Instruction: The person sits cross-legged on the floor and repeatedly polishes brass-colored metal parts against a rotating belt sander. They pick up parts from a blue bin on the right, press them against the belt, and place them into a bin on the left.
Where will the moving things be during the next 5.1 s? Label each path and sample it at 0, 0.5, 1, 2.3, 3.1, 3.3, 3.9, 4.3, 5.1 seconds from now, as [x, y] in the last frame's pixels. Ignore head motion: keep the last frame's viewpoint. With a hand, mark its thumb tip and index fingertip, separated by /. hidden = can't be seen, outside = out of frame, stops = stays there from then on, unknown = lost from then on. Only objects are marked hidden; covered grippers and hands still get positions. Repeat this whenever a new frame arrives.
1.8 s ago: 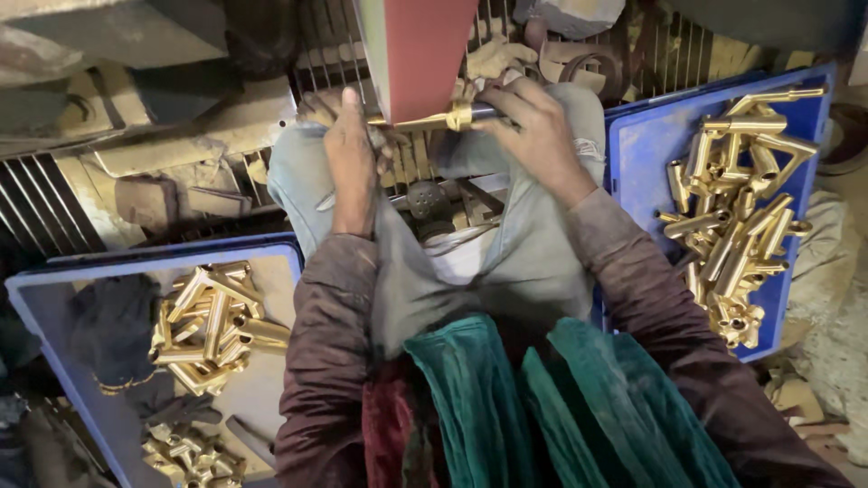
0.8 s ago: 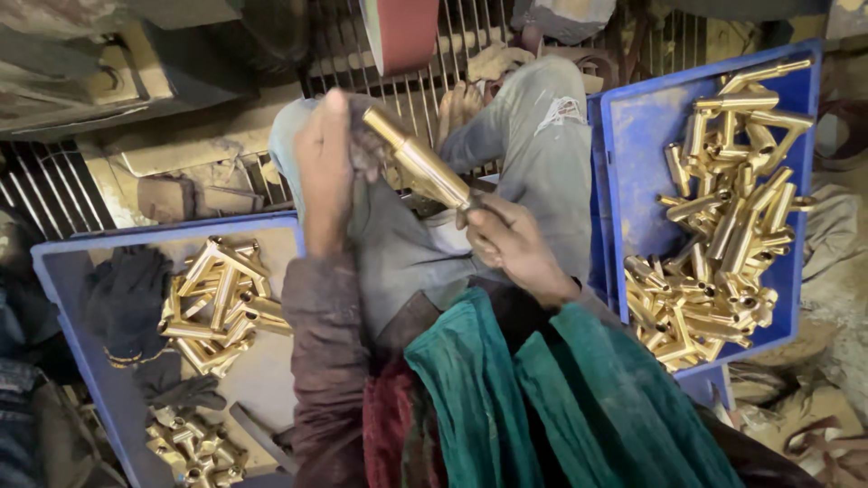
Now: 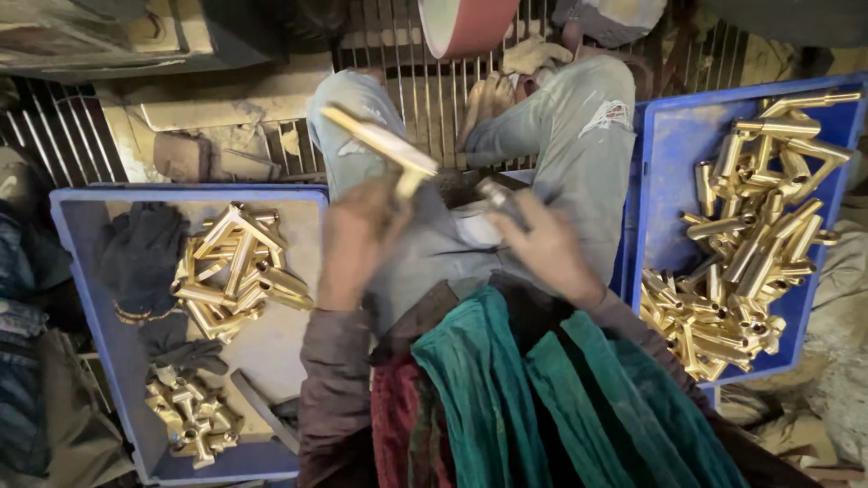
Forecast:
brass faucet body with side spout: [387, 146] [265, 213] hidden hidden hidden hidden hidden hidden hidden
brass faucet body with side spout: hidden hidden hidden hidden [761, 211] [673, 178] [414, 209] [442, 208] [490, 219]
dark metal holding rod: [499, 201] [498, 207] [595, 186] [642, 293] [748, 250] [662, 255] [519, 238] [498, 246] [509, 243]
dirty grey-brown rag: [366, 206] [370, 180] [373, 156] [446, 138] [501, 190] [509, 206] [379, 149] [397, 141] [490, 155]
left hand: [408, 204]/[400, 177] [262, 243]/[251, 255] [368, 145]/[364, 140] [454, 140]/[443, 130] [503, 168]/[503, 171] [498, 173]/[512, 193] [350, 153]/[367, 122] [365, 150]/[389, 131] [479, 169]/[478, 155]
right hand: [500, 220]/[512, 212] [487, 220]/[500, 198] [568, 188]/[581, 184] [638, 300]/[646, 289] [747, 238]/[768, 217] [650, 225]/[678, 200] [498, 248]/[514, 218] [478, 257]/[501, 224] [480, 241]/[486, 226]

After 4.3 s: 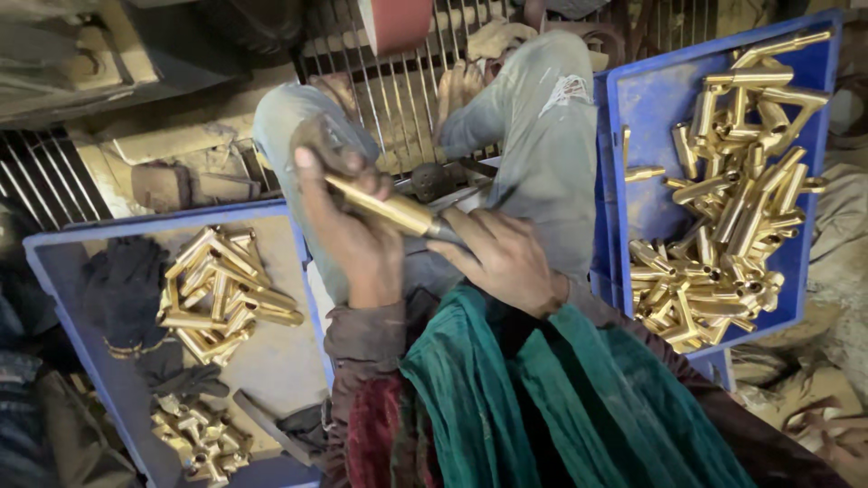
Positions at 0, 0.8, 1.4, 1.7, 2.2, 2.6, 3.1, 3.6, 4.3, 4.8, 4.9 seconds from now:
brass faucet body with side spout: [387, 206] [443, 208] [424, 192] [416, 183] [403, 106] [411, 64] [416, 80] [407, 80] [414, 81] [395, 75] [391, 67]
dark metal holding rod: [452, 235] [473, 227] [482, 207] [486, 195] [490, 100] [486, 50] [486, 60] [491, 67] [483, 62] [482, 60] [471, 54]
dirty grey-brown rag: [325, 145] [420, 145] [353, 155] [359, 184] [346, 135] [360, 100] [365, 106] [354, 108] [363, 107] [346, 109] [343, 104]
left hand: [292, 160]/[318, 135] [409, 162]/[410, 147] [331, 160]/[349, 137] [361, 157]/[370, 164] [316, 82]/[365, 104] [321, 40]/[363, 84] [324, 52]/[360, 89] [316, 50]/[363, 74] [322, 53]/[356, 96] [304, 50]/[347, 64] [306, 47]/[350, 66]
right hand: [434, 249]/[450, 213] [443, 229]/[448, 213] [455, 213]/[478, 201] [470, 210]/[477, 176] [482, 120]/[487, 86] [478, 69]/[488, 38] [482, 70]/[484, 64] [481, 79]/[482, 60] [479, 64]/[479, 68] [473, 72]/[477, 45] [467, 74]/[473, 39]

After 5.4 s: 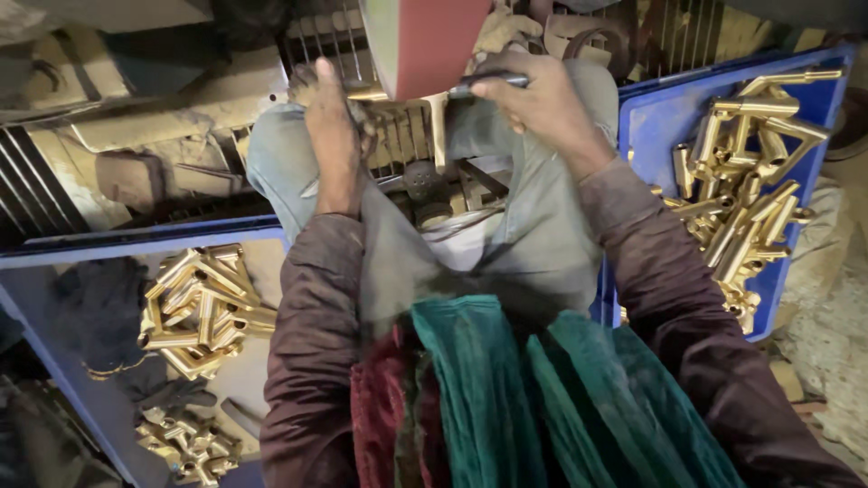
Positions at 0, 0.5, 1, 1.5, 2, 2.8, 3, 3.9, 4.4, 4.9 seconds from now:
brass faucet body with side spout: [418, 99] [397, 105] [395, 100] [395, 97] [377, 94] [390, 105] [391, 107] [385, 107] [395, 110] [394, 109]
dark metal holding rod: [488, 83] [482, 99] [476, 89] [460, 86] [455, 79] [450, 85] [463, 92] [467, 97] [462, 101] [469, 101]
dirty grey-brown rag: [362, 122] [347, 134] [352, 129] [348, 126] [336, 131] [337, 132] [332, 135] [339, 140] [349, 142] [346, 135]
left hand: [319, 64]/[350, 105] [303, 76]/[350, 90] [310, 72]/[343, 85] [304, 71]/[349, 84] [295, 78]/[329, 102] [297, 82]/[335, 101] [289, 85]/[330, 102] [296, 90]/[337, 99] [314, 88]/[344, 99] [311, 77]/[348, 96]
right hand: [478, 85]/[474, 81] [475, 110]/[476, 90] [467, 103]/[470, 74] [474, 66]/[472, 91] [450, 97]/[455, 67] [458, 56]/[457, 84] [460, 90]/[457, 89] [458, 114]/[462, 84] [474, 91]/[479, 99] [458, 117]/[462, 87]

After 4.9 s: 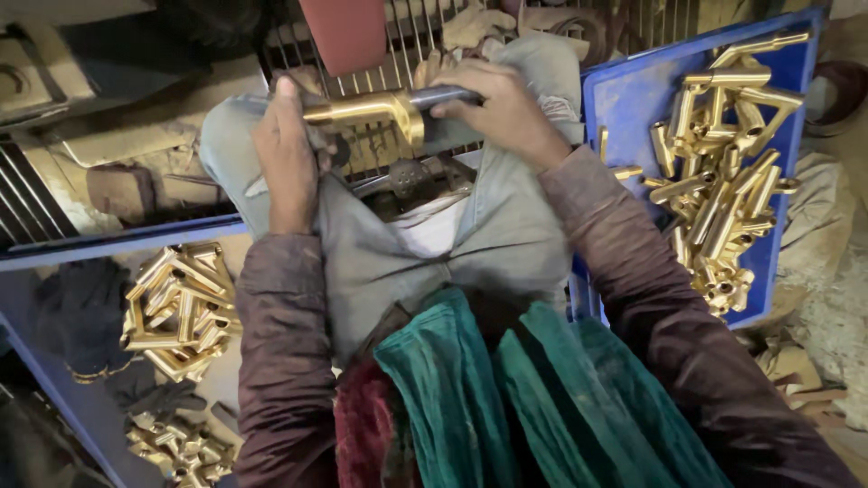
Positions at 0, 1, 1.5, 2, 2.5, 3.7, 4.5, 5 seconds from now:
brass faucet body with side spout: [369, 108] [366, 94] [329, 104] [363, 110] [387, 107] [383, 86] stops
dark metal holding rod: [445, 96] [434, 69] [448, 74] [423, 102] [456, 94] [452, 75] [449, 94] [449, 77]
dirty grey-brown rag: [321, 137] [324, 128] [323, 131] [317, 143] [330, 146] [336, 124] [331, 128] [338, 127]
left hand: [280, 80]/[321, 97] [278, 76]/[318, 82] [272, 77]/[306, 104] [268, 84]/[319, 108] [295, 93]/[336, 108] [294, 63]/[342, 92] [291, 73]/[336, 103] [299, 67]/[336, 98]
right hand: [435, 113]/[437, 82] [426, 86]/[427, 55] [432, 89]/[433, 75] [432, 101]/[445, 107] [461, 110]/[462, 72] [445, 94]/[454, 58] [453, 102]/[456, 97] [453, 91]/[453, 58]

